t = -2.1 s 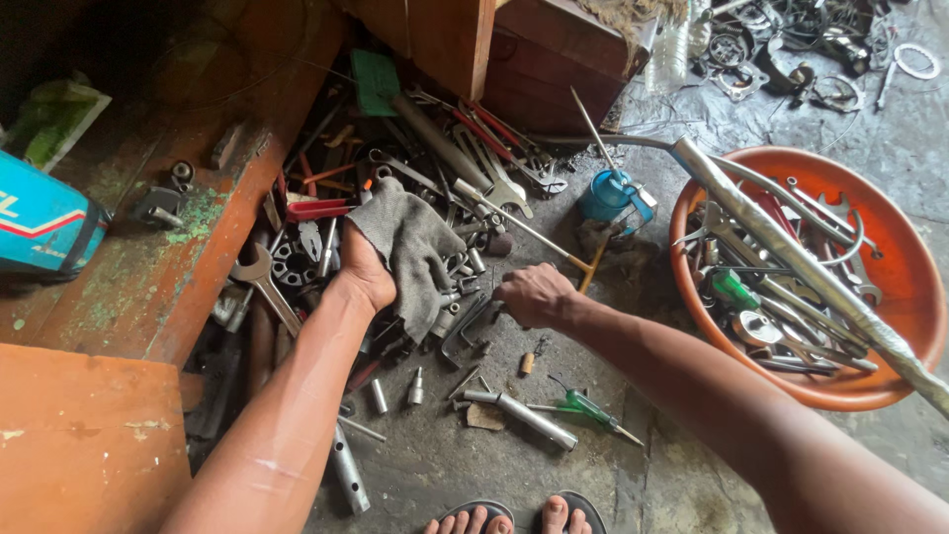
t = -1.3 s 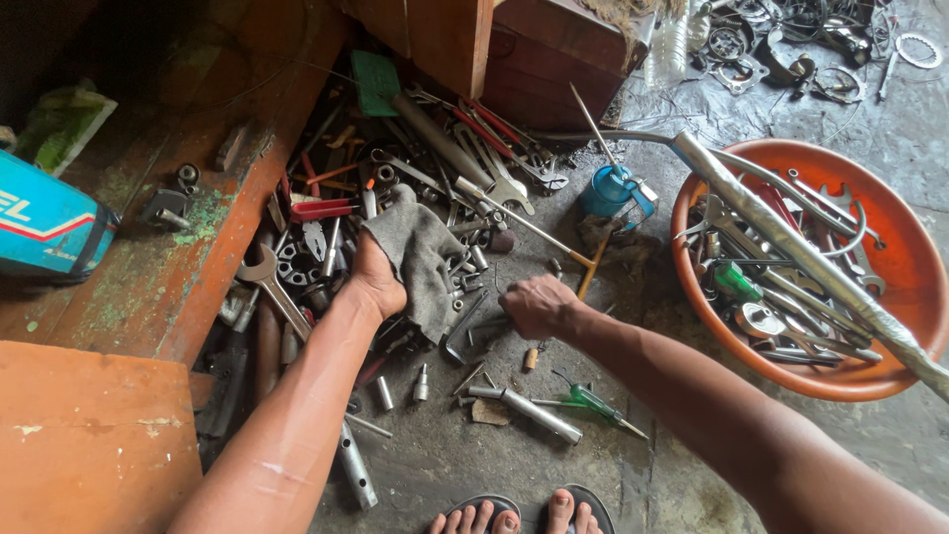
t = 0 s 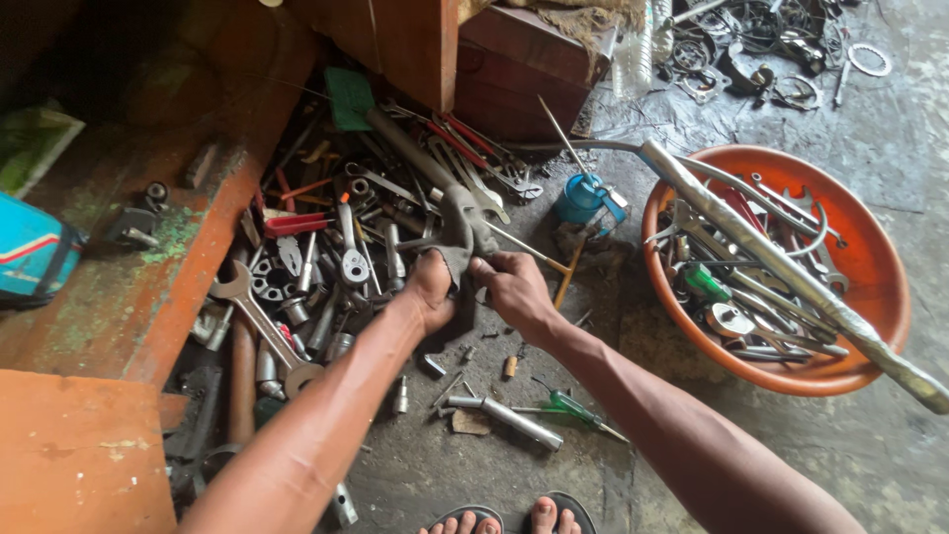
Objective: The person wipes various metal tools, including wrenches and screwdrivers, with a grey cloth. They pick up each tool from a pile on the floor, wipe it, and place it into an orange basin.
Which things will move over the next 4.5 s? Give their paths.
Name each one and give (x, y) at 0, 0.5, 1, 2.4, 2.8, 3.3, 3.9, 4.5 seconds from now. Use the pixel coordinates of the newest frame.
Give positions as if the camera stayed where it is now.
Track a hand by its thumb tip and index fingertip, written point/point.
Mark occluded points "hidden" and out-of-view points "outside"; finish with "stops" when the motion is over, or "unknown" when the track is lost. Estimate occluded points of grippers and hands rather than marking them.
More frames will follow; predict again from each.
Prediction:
grey cloth: (461, 237) (465, 270) (464, 291) (453, 272) (449, 268) (461, 273) (412, 266) (402, 252)
dark medium hex key: (473, 261) (492, 227) (497, 232) (478, 259) (474, 253) (484, 246) hidden hidden
left hand: (468, 247)/(474, 244) (464, 259)/(477, 264) (464, 258)/(469, 280) (445, 240)/(451, 244) (448, 240)/(455, 248) (453, 245)/(463, 248) (397, 206)/(419, 223) (378, 201)/(403, 210)
right hand: (470, 261)/(467, 271) (485, 236)/(508, 212) (517, 222)/(516, 224) (480, 262)/(477, 252) (477, 261)/(466, 248) (497, 249)/(484, 245) (650, 227)/(635, 219) (628, 263)/(618, 266)

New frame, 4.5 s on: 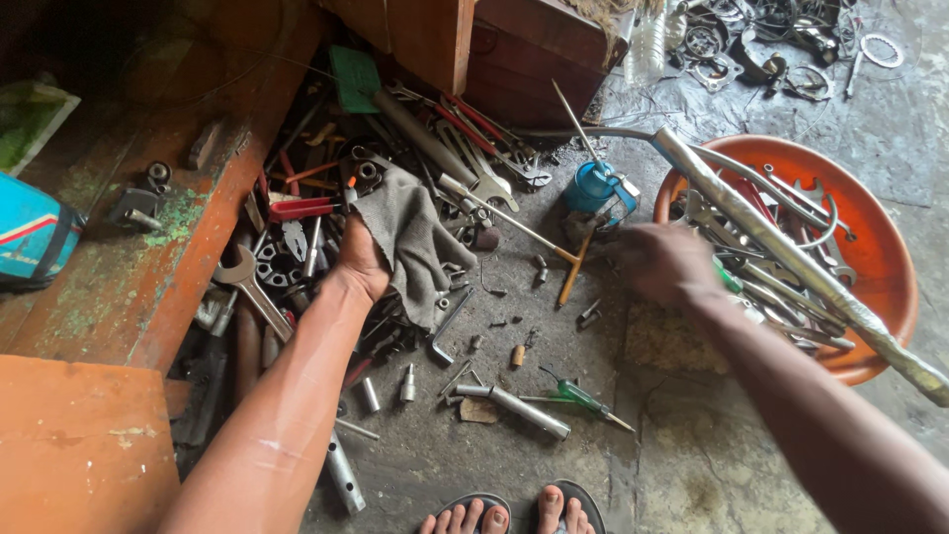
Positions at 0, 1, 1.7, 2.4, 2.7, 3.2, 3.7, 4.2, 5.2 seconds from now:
grey cloth: (411, 237) (400, 246) (436, 250) (455, 260) (464, 264) (476, 269) (475, 267) (471, 293) (436, 278)
large hex key: (449, 325) (517, 240) (481, 198) (484, 194) (488, 195) (499, 188) (504, 201) (504, 245) (530, 282)
left hand: (387, 184)/(412, 194) (387, 204)/(416, 226) (428, 205)/(441, 229) (458, 222)/(473, 237) (460, 220)/(480, 231) (460, 257)/(474, 264) (469, 272)/(484, 277) (470, 280)/(470, 281) (396, 226)/(452, 242)
right hand: (637, 252)/(627, 256) (532, 251)/(510, 247) (469, 240)/(473, 210) (471, 231)/(476, 225) (481, 227)/(483, 228) (515, 205)/(508, 207) (508, 214)/(485, 229) (532, 211)/(516, 224) (530, 222)/(510, 237)

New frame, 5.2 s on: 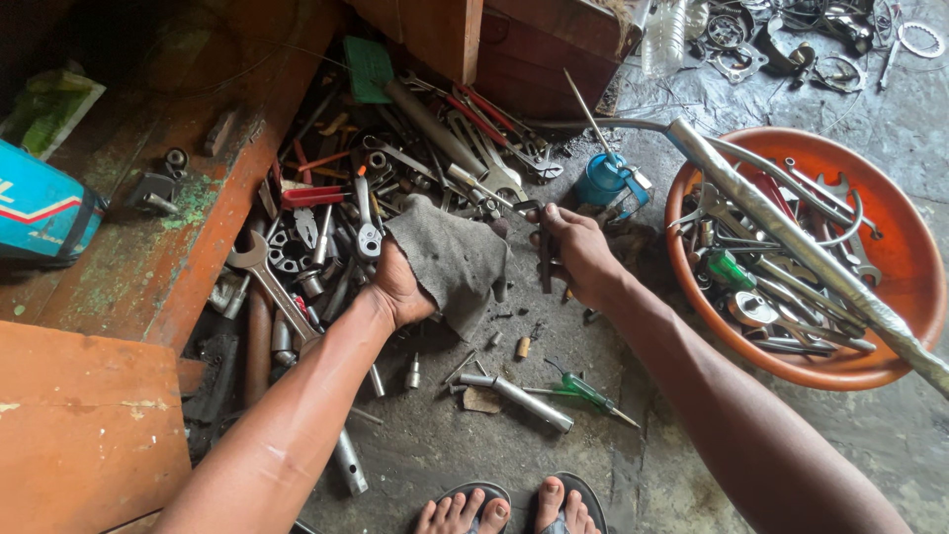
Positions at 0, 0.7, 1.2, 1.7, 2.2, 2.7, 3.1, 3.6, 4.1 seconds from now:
grey cloth: (452, 260) (485, 264) (482, 258) (461, 236) (420, 167) (420, 177) (412, 202) (427, 223) (503, 259)
large hex key: (544, 249) (506, 243) hidden hidden hidden hidden hidden hidden hidden
thin hex key: (458, 368) (458, 368) (458, 368) (458, 368) (458, 368) (458, 368) (458, 368) (545, 265) (521, 234)
left hand: (414, 206)/(469, 224) (487, 236)/(488, 267) (468, 219)/(492, 242) (412, 188)/(489, 214) (339, 125)/(426, 149) (359, 133)/(424, 137) (355, 158)/(410, 160) (361, 159)/(443, 209) (486, 249)/(498, 249)
right hand: (548, 207)/(527, 221) (501, 234)/(511, 257) (635, 174)/(603, 198) (676, 193)/(688, 180) (553, 295)/(553, 293) (489, 343)/(480, 335) (486, 346)/(474, 346) (550, 270)/(543, 257) (542, 241)/(533, 225)

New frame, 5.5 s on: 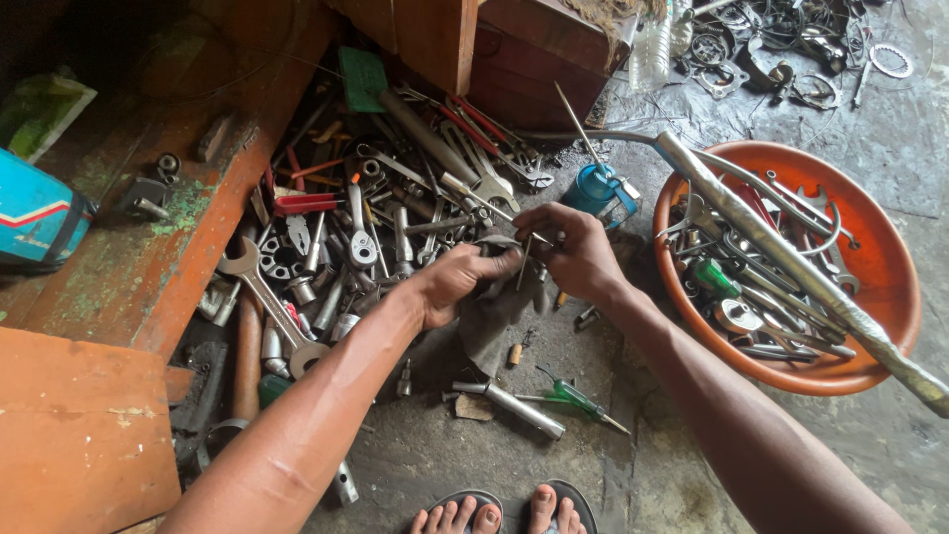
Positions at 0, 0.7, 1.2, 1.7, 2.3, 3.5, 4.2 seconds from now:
grey cloth: (489, 304) (483, 299) (478, 293) (481, 280) (476, 273) (431, 221) (470, 252)
thin hex key: (523, 263) (515, 276) (541, 246) (509, 258) (495, 245) hidden hidden
left hand: (513, 258)/(518, 276) (505, 272)/(507, 269) (482, 249)/(471, 259) (471, 249)/(468, 243) (477, 241)/(464, 243) (398, 179)/(435, 180) (472, 215)/(483, 231)
right hand: (526, 248)/(516, 223) (513, 246)/(507, 250) (544, 224)/(531, 235) (518, 250)/(513, 241) (522, 240)/(524, 238) (637, 230)/(633, 221) (492, 290)/(497, 234)

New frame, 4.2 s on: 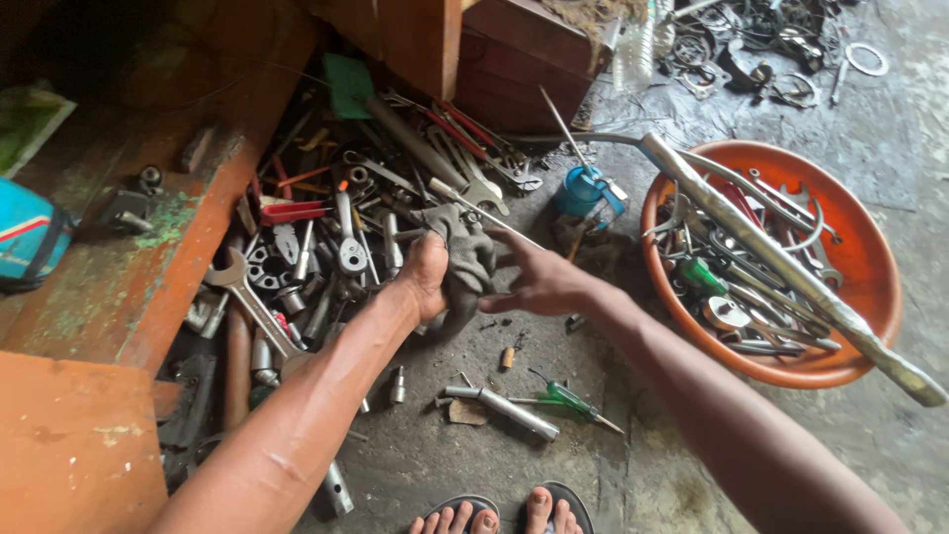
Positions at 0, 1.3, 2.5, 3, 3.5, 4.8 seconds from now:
grey cloth: (463, 260) (476, 254) (465, 261) (426, 245) (407, 237) (432, 271)
left hand: (464, 223)/(475, 239) (447, 251)/(452, 245) (459, 246)/(469, 232) (406, 216)/(405, 238) (452, 217)/(462, 228) (464, 278)/(442, 281)
right hand: (485, 296)/(488, 241) (536, 242)/(547, 229) (488, 254)/(486, 236) (594, 237)/(586, 226) (658, 269)/(654, 261) (522, 265)/(524, 280)

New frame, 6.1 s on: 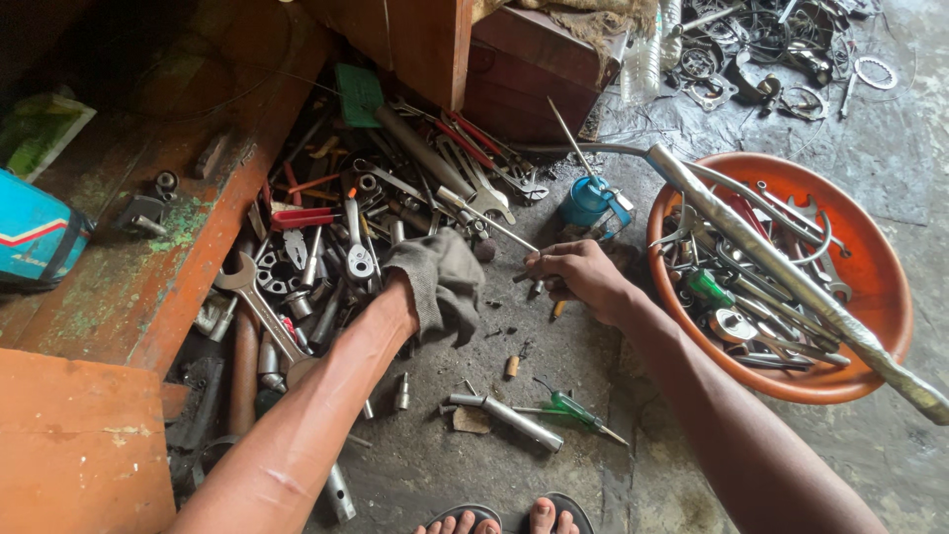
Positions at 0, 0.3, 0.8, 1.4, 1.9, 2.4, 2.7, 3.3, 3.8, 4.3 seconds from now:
grey cloth: (440, 279) (435, 282) (439, 276) (443, 273) (501, 269) (644, 252) (520, 223) (501, 291) (477, 259) (483, 286)
small socket bit: (537, 286) (537, 286) (537, 286) (537, 286) (546, 293) (553, 299) (558, 302) (517, 251) (522, 235) (500, 258)
left hand: (457, 236)/(470, 257) (455, 236)/(479, 259) (455, 221)/(447, 253) (461, 244)/(468, 255) (518, 218)/(521, 241) (680, 176)/(680, 198) (518, 158)/(532, 178) (506, 245)/(512, 268) (501, 239)/(513, 252) (494, 248)/(502, 261)
right hand: (537, 264)/(525, 262) (541, 265)/(533, 264) (541, 270)/(534, 267) (539, 279)/(533, 275) (533, 288)/(536, 295) (529, 321)/(533, 308) (563, 310)/(563, 292) (521, 260)/(517, 247) (523, 232)/(524, 256) (518, 253)/(509, 248)

